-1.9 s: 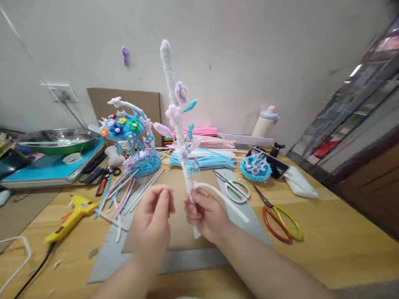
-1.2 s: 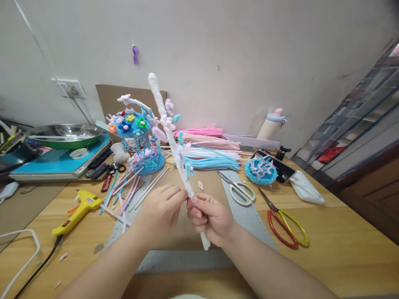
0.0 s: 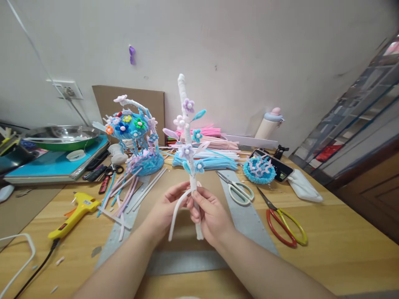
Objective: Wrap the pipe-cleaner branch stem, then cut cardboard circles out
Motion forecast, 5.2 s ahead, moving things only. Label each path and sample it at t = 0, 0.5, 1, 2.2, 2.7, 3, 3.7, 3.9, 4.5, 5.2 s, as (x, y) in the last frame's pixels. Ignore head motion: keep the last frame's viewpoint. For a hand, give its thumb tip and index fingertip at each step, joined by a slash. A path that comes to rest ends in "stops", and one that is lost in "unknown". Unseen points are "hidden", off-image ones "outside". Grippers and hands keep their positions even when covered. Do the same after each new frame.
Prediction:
white pipe-cleaner branch with flowers: (190, 156) (188, 168) (173, 167) (181, 184) (182, 185) (182, 184) (178, 185) (179, 184) (176, 184) (178, 187)
white wrapping pipe cleaner: (176, 208) (160, 212) (145, 202) (153, 206) stops
pink pipe-cleaner leaf: (199, 184) (199, 184) (198, 185) (193, 187) (193, 188) (194, 187) (192, 189) (190, 191) (195, 188) (195, 189)
left hand: (189, 195)/(190, 184) (190, 196)/(189, 195) (178, 195)/(179, 199) (185, 201)/(185, 204) (187, 202)/(189, 205) (188, 202)/(191, 205) (186, 200)/(187, 203) (185, 201)/(186, 204) (184, 203)/(182, 204) (186, 204)/(186, 207)
right hand: (195, 192)/(191, 193) (187, 198)/(182, 198) (196, 188)/(196, 193) (189, 191)/(193, 191) (190, 191)/(193, 192) (191, 191)/(195, 193) (187, 196)/(192, 196) (183, 200)/(191, 198) (188, 196)/(190, 194) (187, 202)/(189, 198)

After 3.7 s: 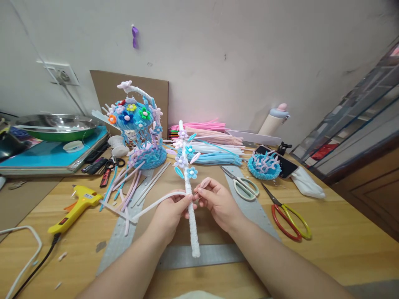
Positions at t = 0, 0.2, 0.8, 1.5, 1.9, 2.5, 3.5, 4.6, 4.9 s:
right hand: (198, 190)/(202, 190) (194, 194)/(201, 192) (198, 190)/(200, 189) (198, 196)/(199, 192) (194, 200)/(193, 198) (197, 198)/(195, 198) (197, 197)/(196, 192) (195, 195)/(193, 196) (193, 197)/(197, 198)

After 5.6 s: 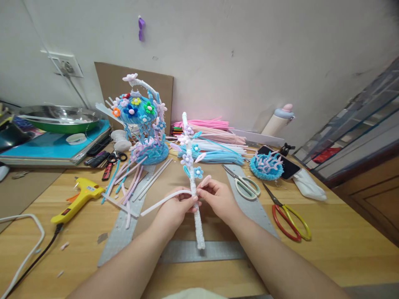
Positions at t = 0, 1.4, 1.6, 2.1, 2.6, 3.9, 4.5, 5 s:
right hand: (197, 190)/(199, 191) (198, 187)/(203, 191) (197, 187)/(201, 192) (204, 185)/(206, 189) (202, 188)/(206, 191) (195, 189)/(195, 190) stops

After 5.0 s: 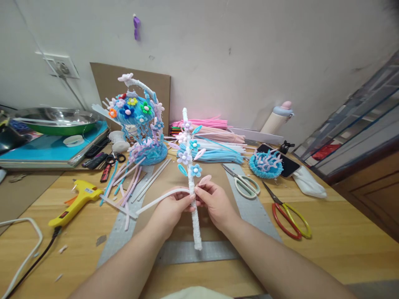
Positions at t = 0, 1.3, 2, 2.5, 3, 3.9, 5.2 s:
white pipe-cleaner branch with flowers: (190, 173) (191, 173) (190, 171) (186, 170) (182, 168) (181, 170) (271, 221)
white wrapping pipe cleaner: (162, 197) (162, 197) (161, 198) (156, 207) (184, 211) (211, 183) (215, 162)
pink pipe-cleaner leaf: (204, 180) (204, 181) (205, 180) (200, 179) (196, 178) (195, 171) (229, 247)
right hand: (195, 187)/(197, 191) (199, 184)/(202, 188) (204, 181)/(205, 183) (177, 203)/(162, 198) (189, 206)/(174, 207) (205, 184)/(204, 185) (209, 171)/(209, 175)

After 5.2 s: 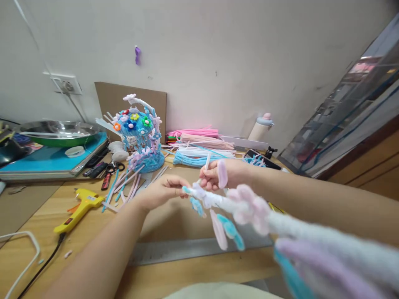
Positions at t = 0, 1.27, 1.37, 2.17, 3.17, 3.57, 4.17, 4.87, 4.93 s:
white pipe-cleaner branch with flowers: (249, 209) (193, 140) (190, 141) (184, 162) (203, 173) (198, 169) (197, 158) (195, 163) (195, 164)
white wrapping pipe cleaner: (206, 166) (156, 179) (166, 187) (204, 185) (223, 188) (219, 189) (212, 194) (206, 197) (206, 197)
pink pipe-cleaner leaf: (219, 233) hidden hidden (195, 166) (219, 174) (218, 179) (218, 176) (214, 175) (214, 175)
left hand: (191, 194)/(191, 195) (171, 174)/(163, 172) (172, 174)/(162, 170) (182, 180)/(186, 178) (216, 196)/(214, 192) (222, 200)/(222, 196) (217, 194)/(214, 198) (204, 197)/(204, 205) (206, 197)/(204, 205)
right hand: (202, 173)/(202, 177) (167, 178)/(160, 181) (172, 185)/(161, 186) (205, 186)/(196, 189) (220, 188)/(217, 190) (213, 192)/(210, 194) (213, 195)/(209, 206) (210, 195)/(208, 206) (209, 195)/(206, 206)

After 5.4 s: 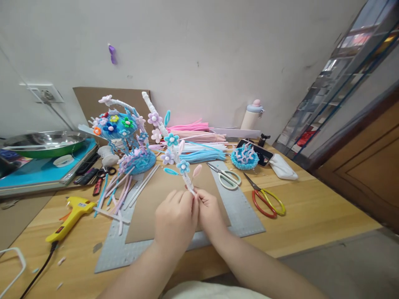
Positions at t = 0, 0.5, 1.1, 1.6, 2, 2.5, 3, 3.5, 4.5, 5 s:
white pipe-cleaner branch with flowers: (176, 156) (182, 151) (180, 165) (191, 161) (182, 146) (163, 152) (173, 145) (180, 170) (169, 154) (132, 160)
white wrapping pipe cleaner: (194, 196) (202, 200) (212, 206) (196, 198) (190, 197) (190, 192) (202, 191) (189, 195) (185, 192) hidden
pink pipe-cleaner leaf: (197, 171) (202, 168) (203, 168) (205, 168) (206, 168) (195, 171) (195, 172) (177, 181) (192, 171) (161, 179)
left hand: (194, 197)/(192, 208) (207, 202)/(206, 209) (194, 199)/(199, 195) (197, 202)/(195, 207) (187, 200)/(184, 211) (193, 198)/(187, 213) (180, 193)/(185, 198) (187, 200)/(186, 208) (186, 199)/(187, 211) (158, 202)/(157, 212)
right hand: (191, 194)/(184, 196) (194, 199)/(196, 203) (198, 208)/(199, 225) (202, 210)/(206, 227) (200, 192)/(197, 207) (191, 197)/(189, 208) (193, 194)/(192, 207) (196, 205)/(195, 213) (184, 196)/(181, 203) (153, 210)/(156, 224)

